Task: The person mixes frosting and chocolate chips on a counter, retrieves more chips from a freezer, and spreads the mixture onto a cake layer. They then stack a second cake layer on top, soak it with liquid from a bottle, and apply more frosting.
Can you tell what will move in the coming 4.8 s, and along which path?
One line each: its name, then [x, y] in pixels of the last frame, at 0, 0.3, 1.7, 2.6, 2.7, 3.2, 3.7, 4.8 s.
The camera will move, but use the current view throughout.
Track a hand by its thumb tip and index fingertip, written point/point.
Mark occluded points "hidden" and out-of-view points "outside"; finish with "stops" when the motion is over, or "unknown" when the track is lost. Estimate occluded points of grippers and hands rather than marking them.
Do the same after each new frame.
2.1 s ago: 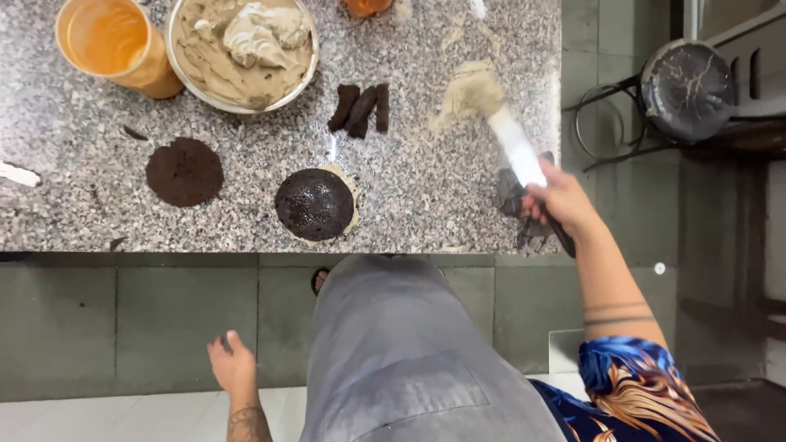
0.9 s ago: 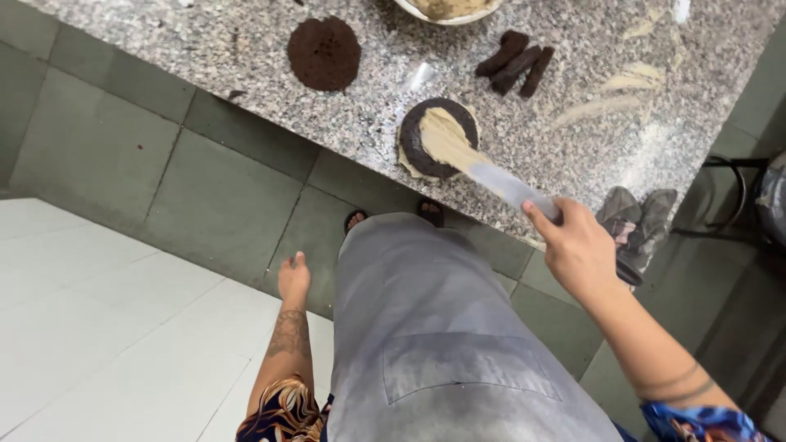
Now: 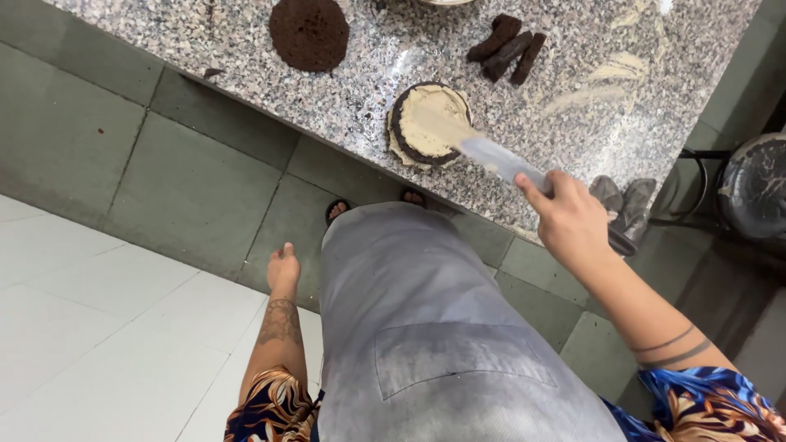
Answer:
long icing spatula with black handle: [516, 172] [510, 184] [516, 288] [505, 228] [521, 227] [520, 182] [489, 192] [492, 224]
left hand: [288, 241]/[280, 248] [288, 241]/[280, 248] [299, 208]/[284, 211] [280, 226]/[272, 235] [284, 229]/[277, 239] [307, 221]/[302, 226] [305, 236]/[298, 244] [298, 214]/[289, 222]
right hand: [548, 204]/[518, 181] [530, 232]/[518, 202] [493, 319]/[509, 297] [527, 278]/[525, 274] [516, 264]/[515, 254] [546, 229]/[529, 207] [520, 230]/[506, 206] [511, 266]/[510, 245]

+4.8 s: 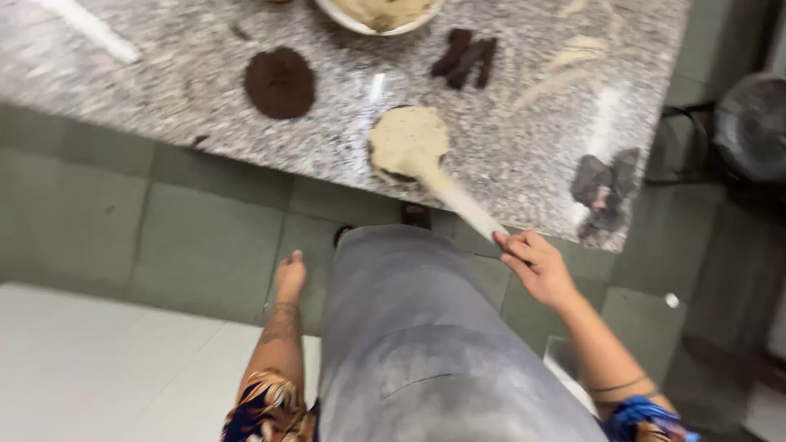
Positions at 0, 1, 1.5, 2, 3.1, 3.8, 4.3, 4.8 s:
long icing spatula with black handle: [479, 219] [702, 290] [597, 210] [533, 162] [538, 176] [568, 93] [528, 99] [358, 87]
round chocolate cake layer: [280, 82] [280, 82] [283, 80] [293, 70] [412, 131] [412, 137] stops
left hand: [297, 247]/[291, 256] [316, 216]/[317, 224] [275, 91]/[250, 90] [303, 72]/[282, 65] [444, 141]/[432, 94] [460, 182]/[448, 128] [454, 199]/[442, 139] [454, 201]/[434, 133]
right hand: [506, 254]/[501, 234] [643, 288]/[667, 285] [549, 214]/[548, 198] [555, 204]/[557, 184] [555, 202]/[557, 179] [618, 110]/[579, 84] [528, 95]/[545, 97] [379, 77]/[388, 69]

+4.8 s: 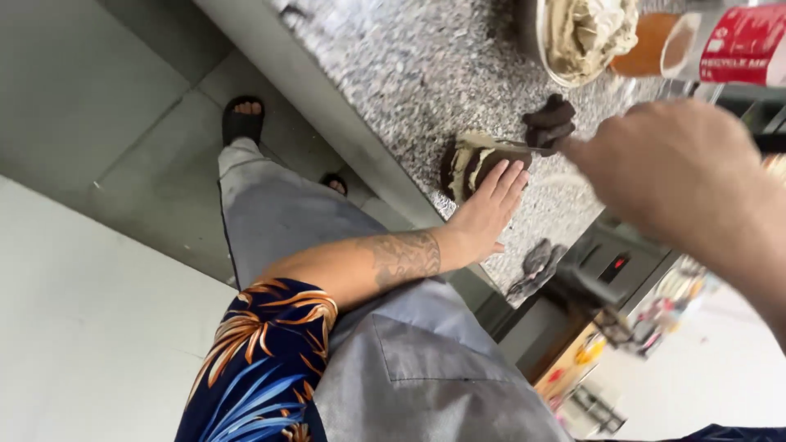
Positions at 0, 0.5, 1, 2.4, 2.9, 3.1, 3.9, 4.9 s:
long icing spatula with black handle: [559, 150] [559, 254] [562, 277] [561, 291] [595, 228] [598, 186] [545, 247] [464, 283]
left hand: [499, 252]/[520, 190] [568, 323]/[563, 280] [569, 332]/[555, 307] [494, 256]/[523, 205] [488, 252]/[523, 197] [480, 247]/[515, 191] [531, 344]/[546, 293] [492, 257]/[516, 209]
right hand: [615, 180]/[597, 160] [581, 279]/[580, 256] [581, 293]/[585, 282] [576, 296]/[576, 309] [631, 251]/[624, 239] [644, 194]/[624, 193] [561, 286]/[560, 271] [438, 310]/[458, 302]

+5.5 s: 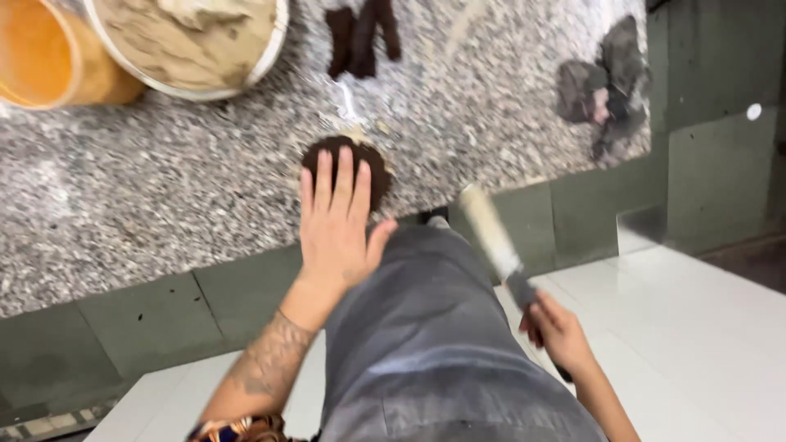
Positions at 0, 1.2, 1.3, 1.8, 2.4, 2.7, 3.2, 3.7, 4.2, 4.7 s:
long icing spatula with black handle: [516, 277] [522, 139] [500, 155] [402, 78] [298, 141] [271, 199] [495, 146] [529, 222] [526, 262] [381, 256]
left hand: [393, 219]/[361, 161] [388, 205]/[358, 174] [371, 207]/[346, 177] [224, 296]/[218, 278] [173, 333]/[168, 315] [196, 336]/[189, 326] [293, 336]/[295, 332] [302, 297]/[294, 296] [271, 271]/[248, 263] [224, 240]/[208, 212]
right hand: [537, 300]/[527, 296] [568, 151]/[545, 133] [545, 163]/[528, 142] [446, 46]/[408, 55] [296, 136]/[292, 124] [259, 201]/[257, 185] [539, 198]/[523, 177] [528, 260]/[537, 237] [539, 293]/[536, 273] [379, 312]/[387, 285]

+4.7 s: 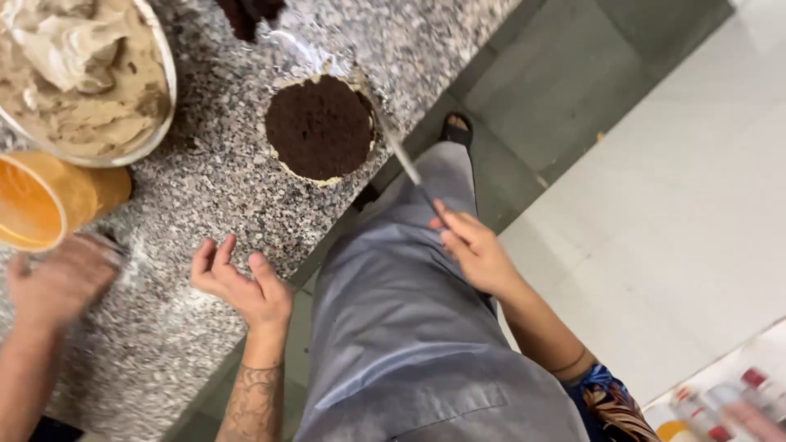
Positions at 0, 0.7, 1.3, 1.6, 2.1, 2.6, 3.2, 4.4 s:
long icing spatula with black handle: [419, 183] [430, 184] [442, 121] [440, 96] [465, 140] [418, 251] [457, 215] [510, 158]
left hand: [258, 256]/[230, 240] [381, 160]/[337, 109] [383, 147]/[334, 105] [374, 133]/[328, 100] [328, 181]/[301, 141] [306, 322]/[293, 278] [253, 327]/[232, 292] [343, 277]/[346, 280]
right hand: [452, 237]/[445, 208] [489, 203]/[471, 187] [511, 113]/[484, 109] [502, 76]/[468, 75] [518, 164]/[497, 149] [427, 302]/[428, 272] [454, 261]/[462, 230] [525, 165]/[530, 180]

